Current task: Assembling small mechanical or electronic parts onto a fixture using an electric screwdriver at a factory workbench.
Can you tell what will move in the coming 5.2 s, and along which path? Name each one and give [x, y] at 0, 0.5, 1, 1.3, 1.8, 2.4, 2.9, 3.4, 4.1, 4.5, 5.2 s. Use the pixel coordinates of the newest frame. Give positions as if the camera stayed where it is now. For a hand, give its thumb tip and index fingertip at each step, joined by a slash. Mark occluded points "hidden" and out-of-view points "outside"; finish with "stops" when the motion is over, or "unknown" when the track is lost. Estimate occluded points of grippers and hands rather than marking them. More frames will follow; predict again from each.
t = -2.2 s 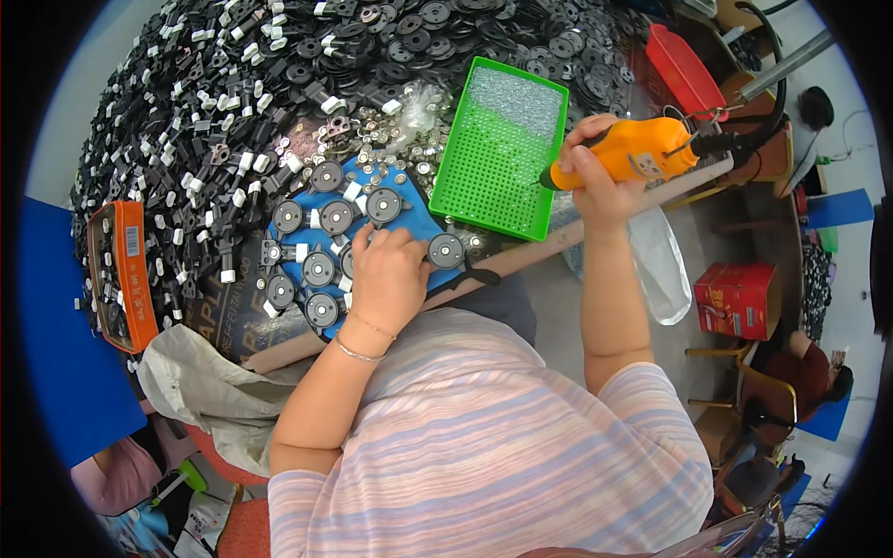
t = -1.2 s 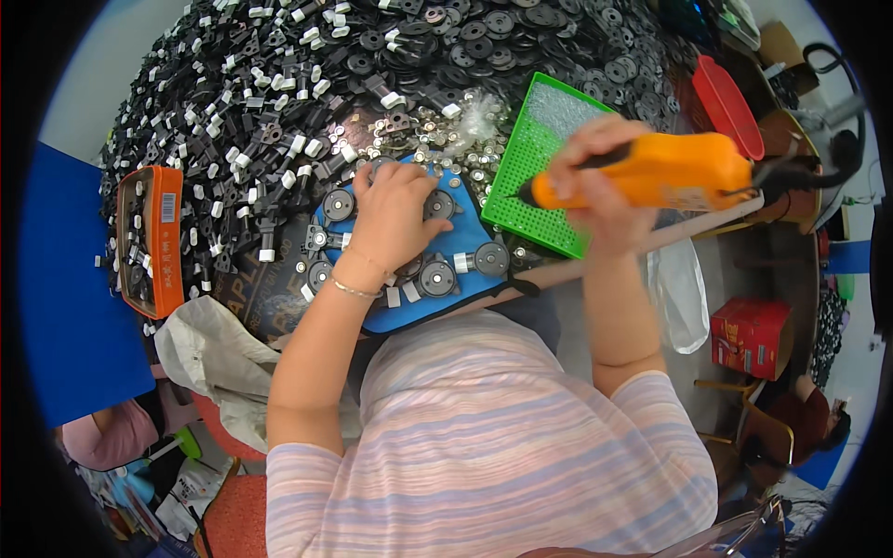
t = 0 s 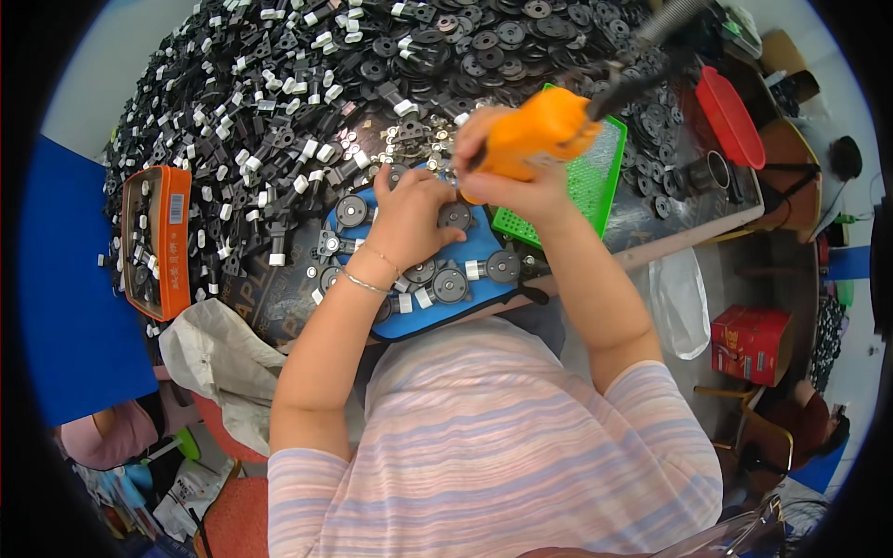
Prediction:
orange electric screwdriver: [530, 137] [679, 161] [670, 166] [670, 166] [683, 173] [554, 198] [597, 196] [680, 174] [671, 178] [657, 228] [545, 269]
left hand: [456, 235]/[455, 198] [470, 232]/[450, 202] [459, 248]/[455, 209] [453, 250]/[455, 209] [459, 246]/[459, 211] [461, 243]/[466, 212] [463, 248]/[464, 214] [459, 249]/[460, 211] [458, 251]/[461, 203] [456, 308]/[449, 271] [456, 302]/[451, 269]
right hand: [463, 185]/[467, 151] [623, 151]/[640, 134] [625, 153]/[640, 138] [624, 152]/[641, 138] [635, 158]/[654, 142] [473, 222]/[485, 200] [531, 237]/[532, 201] [639, 161]/[656, 146] [627, 167]/[644, 154] [599, 247]/[608, 208] [457, 306]/[459, 290]

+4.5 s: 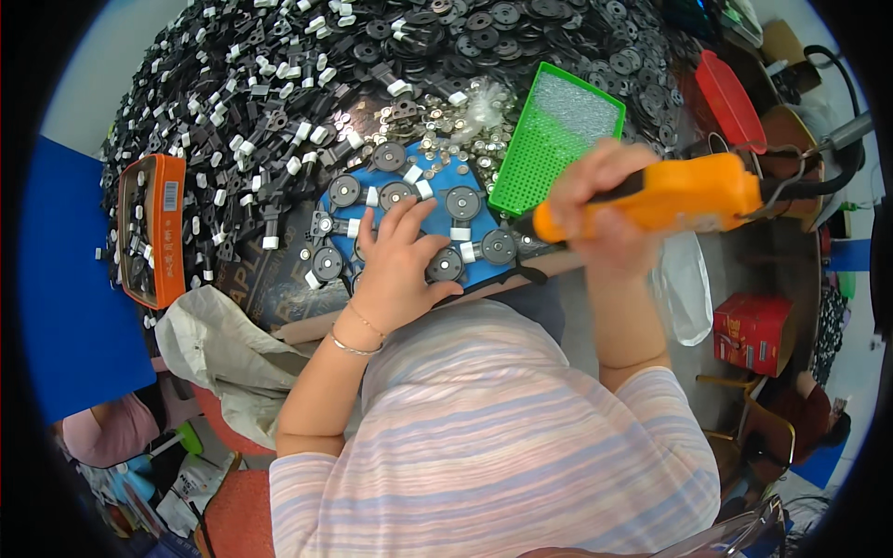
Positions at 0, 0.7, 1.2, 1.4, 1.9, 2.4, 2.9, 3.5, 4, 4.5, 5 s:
orange electric screwdriver: [659, 197] [542, 241] [684, 151] [681, 154] [671, 151] [675, 148] [537, 226] [555, 219] [676, 168] [672, 161] [569, 191]
left hand: [452, 290]/[445, 251] [453, 284]/[447, 250] [459, 283]/[448, 252] [469, 273]/[451, 244] [455, 282]/[450, 240] [453, 281]/[449, 247] [459, 270]/[458, 238] [454, 269]/[460, 228] [450, 281]/[449, 249] [452, 285]/[452, 239] [420, 260]/[408, 217]
right hand: [598, 216]/[606, 176] [450, 282]/[452, 264] [632, 151]/[644, 122] [640, 138]/[655, 125] [625, 141]/[639, 123] [628, 142]/[641, 123] [450, 265]/[456, 241] [471, 279]/[474, 250] [629, 159]/[645, 142] [625, 153]/[642, 139] [474, 223]/[486, 189]

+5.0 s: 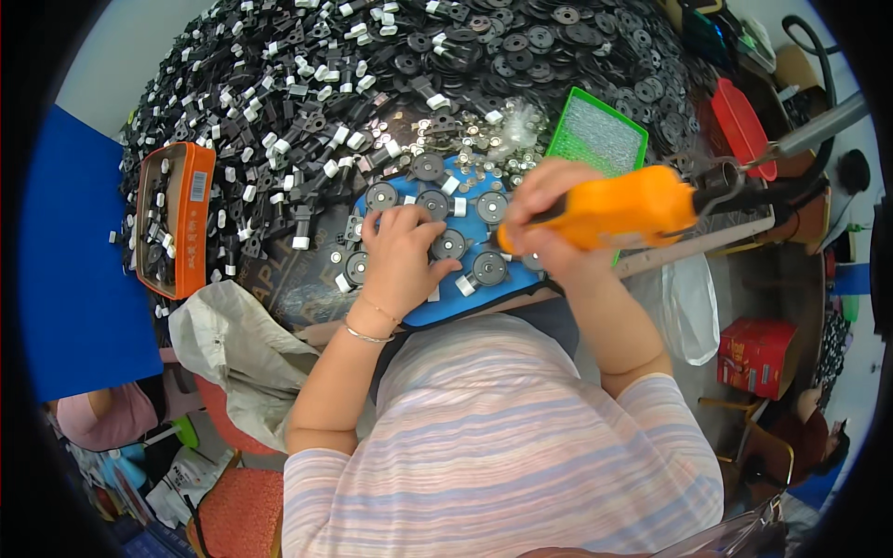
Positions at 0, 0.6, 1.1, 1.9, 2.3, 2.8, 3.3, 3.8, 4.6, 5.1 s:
orange electric screwdriver: [610, 212] [491, 191] [657, 168] [693, 192] [696, 190] [570, 224] [522, 221] [657, 208] [687, 182] [658, 163]
left hand: [451, 270]/[443, 228] [452, 264]/[450, 221] [452, 266]/[444, 236] [449, 275]/[450, 236] [449, 270]/[452, 234] [452, 269]/[460, 234] [453, 262]/[457, 239] [452, 272]/[456, 238] [444, 266]/[442, 227] [437, 219]/[422, 184]
right hand: [523, 237]/[536, 206] [425, 228]/[429, 206] [590, 190]/[600, 146] [652, 179]/[671, 166] [658, 177]/[675, 165] [483, 259]/[495, 227] [455, 261]/[459, 239] [591, 235]/[591, 195] [647, 170]/[664, 157] [594, 161]/[612, 133]

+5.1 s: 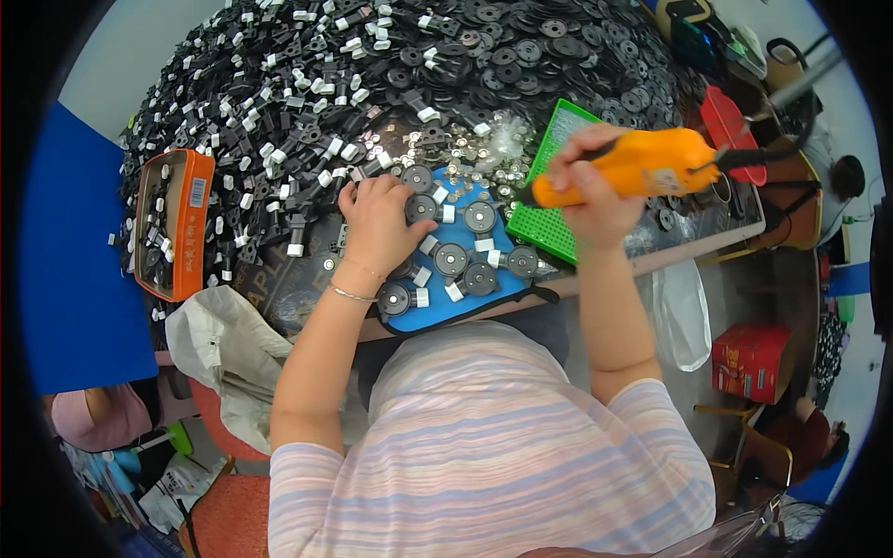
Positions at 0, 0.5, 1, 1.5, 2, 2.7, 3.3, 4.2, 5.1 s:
orange electric screwdriver: [635, 167] [468, 130] [442, 130] [666, 156] [667, 167] [673, 166] [482, 160] [670, 173] [665, 163]
left hand: [426, 228]/[412, 194] [433, 227]/[414, 201] [435, 223]/[417, 201] [448, 229]/[418, 210] [435, 237]/[422, 207] [440, 240]/[434, 204] [442, 235]/[436, 201] [435, 240]/[432, 195] [426, 198]/[413, 157]
right hand: [572, 168]/[589, 141] [407, 158]/[416, 130] [394, 169]/[400, 139] [627, 145]/[640, 132] [630, 156]/[643, 143] [627, 159]/[640, 142] [418, 196]/[428, 170] [628, 167]/[641, 150] [624, 155]/[638, 143]

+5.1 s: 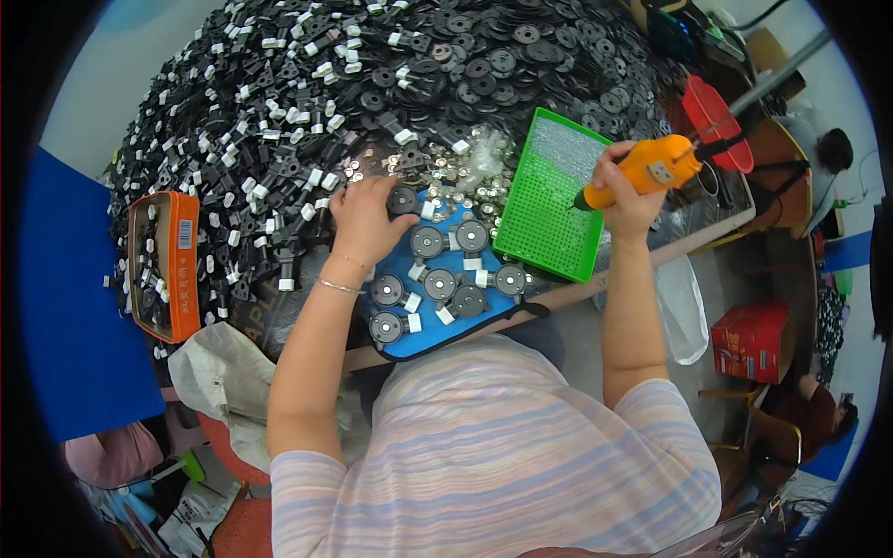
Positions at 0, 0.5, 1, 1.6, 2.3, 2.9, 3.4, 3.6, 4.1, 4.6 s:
orange electric screwdriver: [646, 170] [489, 143] [454, 143] [504, 136] [515, 151] [484, 135] [445, 133] [437, 131] [604, 121] [659, 171]
left hand: [409, 221]/[392, 182] [417, 224]/[408, 197] [418, 227]/[406, 199] [417, 230]/[413, 212] [412, 225]/[409, 215] [404, 222]/[404, 188] [407, 224]/[412, 192] [407, 224]/[412, 193] [404, 223]/[413, 187] [397, 218]/[390, 179]
right hand: [603, 165]/[618, 151] [421, 176]/[431, 143] [398, 174]/[405, 147] [440, 161]/[446, 129] [450, 174]/[455, 137] [423, 155]/[434, 128] [393, 164]/[401, 136] [388, 167]/[393, 143] [542, 134]/[553, 103] [619, 164]/[636, 148]

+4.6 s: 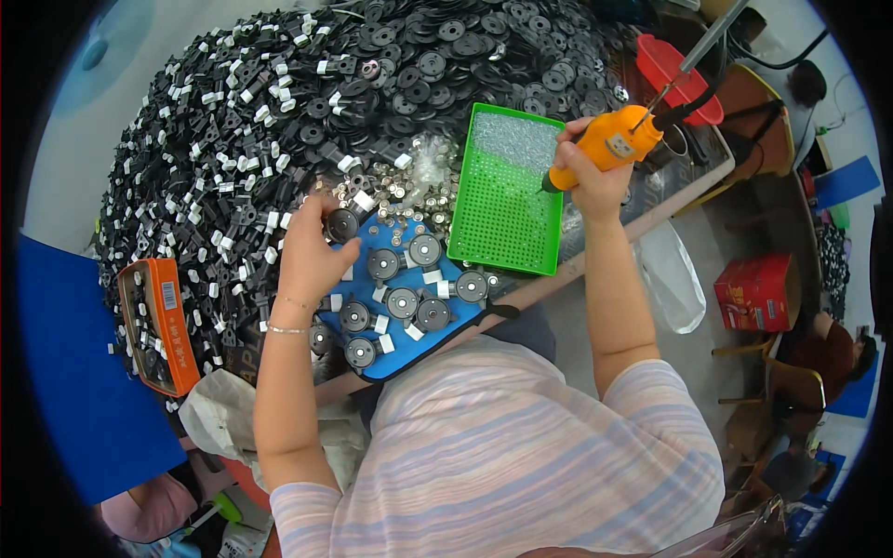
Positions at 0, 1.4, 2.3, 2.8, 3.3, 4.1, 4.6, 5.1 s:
orange electric screwdriver: [607, 145] [521, 270] [474, 299] [535, 220] [618, 157] [603, 178] [386, 281] [369, 296]
black disc assembly with white tab: [342, 223] [410, 278] [410, 278] [410, 278] [410, 278] [410, 278] hidden hidden
left hand: [353, 246]/[338, 210] [443, 342]/[421, 303] [445, 335]/[433, 312] [436, 333]/[435, 297] [425, 327]/[432, 293] [371, 327]/[347, 299] [381, 322]/[361, 304] [380, 313]/[363, 308]
right hand: [561, 147]/[577, 126] [455, 325]/[453, 283] [427, 356]/[418, 334] [499, 279]/[482, 237] [572, 149]/[595, 131] [578, 169]/[580, 143] [340, 328]/[331, 300] [336, 341]/[327, 321]

